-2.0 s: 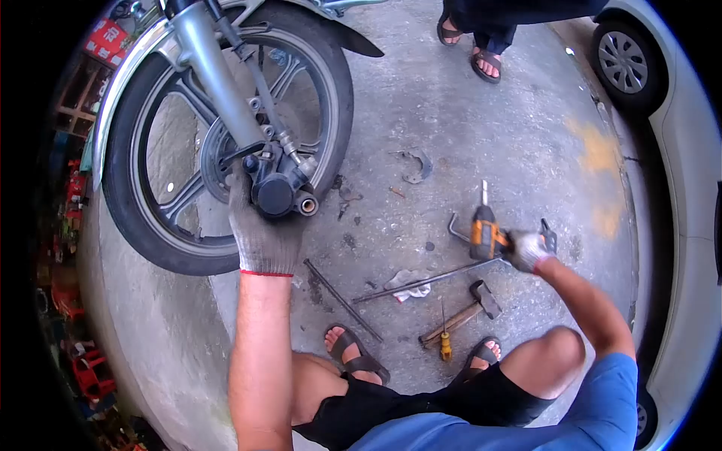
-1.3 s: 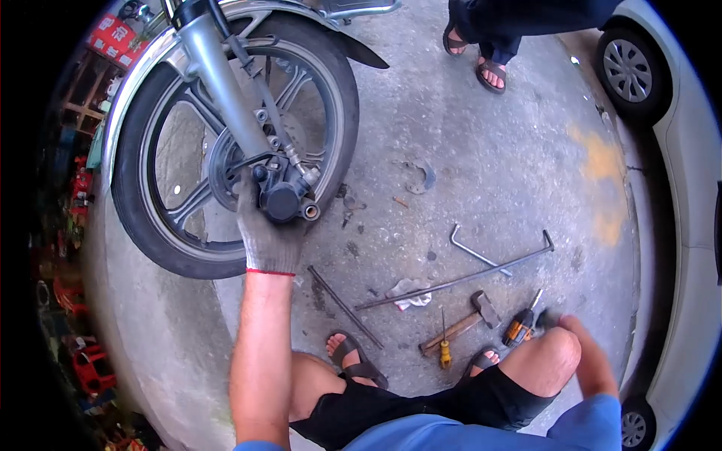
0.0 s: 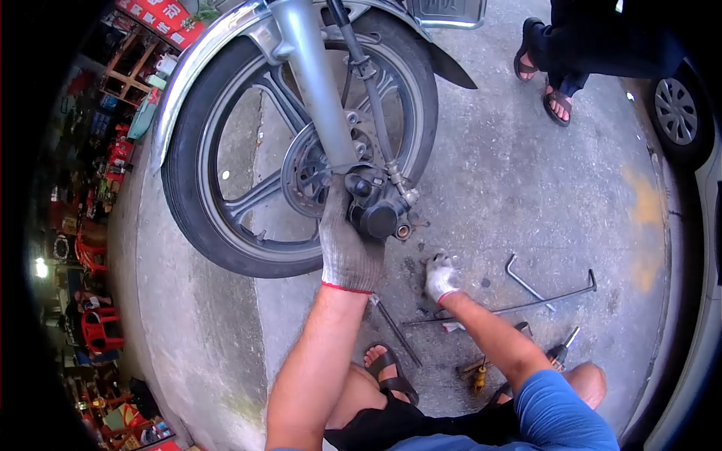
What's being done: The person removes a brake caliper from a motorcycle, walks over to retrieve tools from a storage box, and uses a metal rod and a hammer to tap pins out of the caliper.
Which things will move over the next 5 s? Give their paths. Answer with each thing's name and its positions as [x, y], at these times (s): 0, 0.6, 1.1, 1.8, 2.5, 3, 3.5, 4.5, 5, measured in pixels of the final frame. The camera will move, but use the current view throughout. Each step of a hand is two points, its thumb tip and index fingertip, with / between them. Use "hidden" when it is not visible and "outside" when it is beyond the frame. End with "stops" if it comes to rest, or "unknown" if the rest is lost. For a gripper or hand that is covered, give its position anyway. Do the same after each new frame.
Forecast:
black brake caliper: [377, 210] [378, 208] [391, 196] [397, 175] [380, 154] hidden hidden hidden hidden
curved dark brake pad: [435, 259] [420, 292] [420, 292] [420, 292] [420, 292] hidden hidden hidden hidden
silver L-shaped socket wrench: [526, 285] [511, 287] [502, 317] [459, 349] hidden hidden hidden hidden hidden
left hand: [331, 179]/[355, 169] [339, 177]/[362, 162] [358, 175]/[369, 163] [367, 192]/[363, 159] [300, 382]/[307, 374] outside [116, 347]/[125, 350] [77, 200]/[79, 199] [81, 142]/[83, 145]
right hand: [431, 277]/[432, 263] [516, 279]/[520, 276] [488, 286]/[492, 281] [387, 195]/[408, 169] [399, 214]/[414, 194] [296, 383]/[309, 367] [152, 239]/[159, 235] [83, 145]/[82, 144] [101, 76]/[103, 77]

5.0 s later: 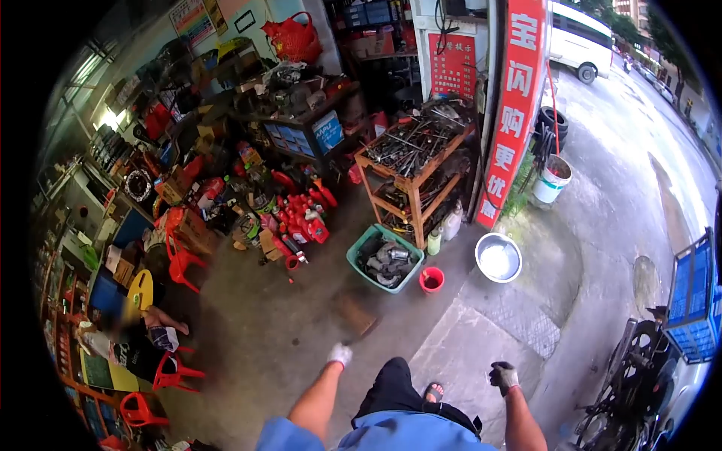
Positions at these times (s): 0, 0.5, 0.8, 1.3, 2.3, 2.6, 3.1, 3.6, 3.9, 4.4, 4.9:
small silver wrench: hidden hidden hidden hidden hidden hidden hidden hidden hidden [416, 268] [434, 448]
left hand: [350, 346]/[348, 345] [367, 190]/[366, 188] [373, 147]/[374, 148] [387, 141]/[386, 143] [387, 150]/[387, 145] [385, 151]/[385, 144] [388, 152]/[388, 153] [391, 150]/[387, 151] [383, 145]/[381, 148] [402, 266]/[401, 270] [465, 420]/[460, 416]
right hand: [494, 368]/[492, 367] [484, 372]/[481, 376] [477, 341]/[475, 346] [470, 330]/[469, 331] [467, 313]/[467, 317] [471, 308]/[471, 312] [472, 324]/[471, 327] [465, 343]/[463, 346] [461, 349]/[462, 352] [449, 315]/[457, 310] [431, 445]/[430, 445]

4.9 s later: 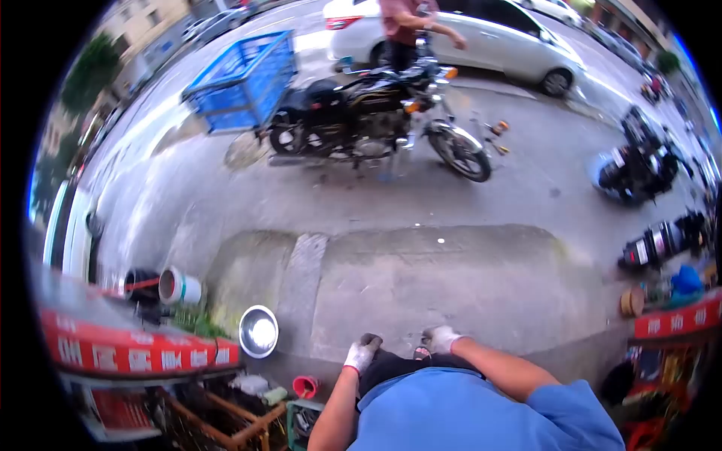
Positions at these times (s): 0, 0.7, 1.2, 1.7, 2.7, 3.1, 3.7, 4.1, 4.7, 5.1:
small silver wrench: [426, 336] hidden hidden hidden hidden [538, 109] hidden hidden hidden hidden
left hand: [379, 339]/[380, 341] [460, 218]/[456, 224] [489, 177]/[487, 179] [503, 146]/[500, 148] [548, 140]/[547, 145] [537, 145]/[538, 147] [506, 137]/[507, 139] [510, 132]/[511, 133] [506, 121]/[505, 124] [508, 110]/[506, 114]
right hand: [424, 344]/[426, 340] [528, 296]/[523, 301] [601, 258]/[601, 261] [582, 204]/[581, 209] [517, 84]/[515, 85] [540, 111]/[540, 113] [535, 104]/[536, 106] [542, 93]/[542, 94] [571, 116]/[571, 118] [519, 92]/[522, 94]

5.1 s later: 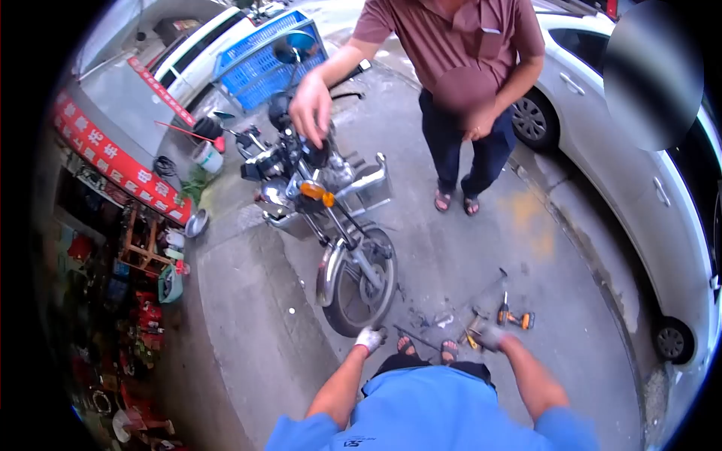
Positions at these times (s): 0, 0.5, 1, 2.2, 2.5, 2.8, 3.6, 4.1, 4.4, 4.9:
small silver wrench: hidden hidden [475, 339] [491, 345] [484, 361] [483, 331] hidden hidden hidden [470, 288]
left hand: [386, 330]/[386, 329] [348, 379]/[352, 380] [349, 352]/[352, 354] [346, 353]/[348, 354] [341, 335]/[343, 337] [342, 313]/[343, 314] [269, 126]/[259, 130] [261, 135]/[251, 142] [268, 120]/[264, 122] [331, 290]/[334, 291]
right hand: [473, 338]/[481, 346] [485, 297]/[489, 290] [468, 345]/[470, 349] [488, 357]/[491, 358] [476, 365]/[477, 365] [476, 335]/[475, 336] [481, 245]/[478, 248] [505, 275]/[506, 281] [484, 253]/[484, 257] [468, 282]/[470, 291]

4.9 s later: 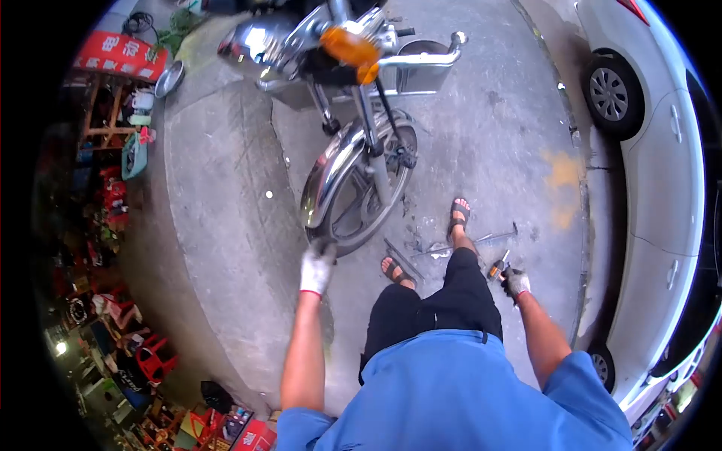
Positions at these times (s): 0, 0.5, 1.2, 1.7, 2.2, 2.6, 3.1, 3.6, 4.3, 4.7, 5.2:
black brake caliper: [405, 158] [405, 158] [405, 158] [405, 158] [405, 158] [405, 158] [424, 189] [423, 235] stops
small silver wrench: [504, 274] [500, 331] [498, 322] [502, 269] [465, 248] [427, 163] [427, 171] [449, 213] [441, 219] [439, 217] [457, 232]
left hand: [332, 243]/[335, 241] [349, 317]/[350, 318] [352, 311]/[353, 311] [380, 314]/[381, 313] [424, 283]/[425, 283] [426, 290]/[427, 291] [417, 250]/[412, 245] [432, 239]/[425, 224] [437, 240]/[419, 226] [435, 244]/[419, 230] [437, 245]/[414, 226]
right hand: [506, 267]/[502, 276] [495, 333]/[492, 336] [493, 324]/[490, 327] [499, 274]/[500, 276] [462, 247]/[465, 250] [422, 169]/[426, 160] [422, 173]/[426, 169] [444, 216]/[445, 217] [436, 222]/[440, 227] [437, 220]/[436, 225] [452, 237]/[452, 239]

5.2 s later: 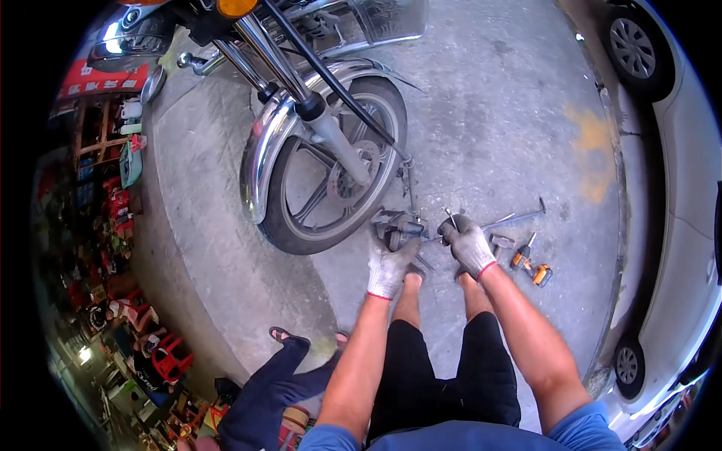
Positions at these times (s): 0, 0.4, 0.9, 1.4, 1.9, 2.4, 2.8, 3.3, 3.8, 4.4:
black brake caliper: [399, 229] [406, 222] [405, 225] [408, 217] [407, 220] [411, 220] [409, 223] [414, 219] stops
small silver wrench: [452, 219] [451, 210] [437, 214] [434, 216] [435, 224] [443, 223] [439, 206] [441, 208] [456, 204] [443, 217]
left hand: [417, 242]/[384, 214] [425, 233]/[397, 204] [399, 211]/[393, 200] [411, 197]/[404, 191] [418, 206]/[399, 198] [421, 206]/[396, 200] [413, 207]/[397, 199] [421, 202]/[405, 195] [420, 202]/[406, 194] [423, 198]/[409, 190]
right hand: [445, 227]/[446, 229] [449, 218]/[442, 218] [445, 222]/[441, 215] [446, 234]/[444, 227] [444, 237]/[441, 225] [453, 238]/[452, 233] [441, 222]/[436, 202] [442, 219]/[446, 206] [457, 215]/[454, 211] [451, 240]/[453, 230]

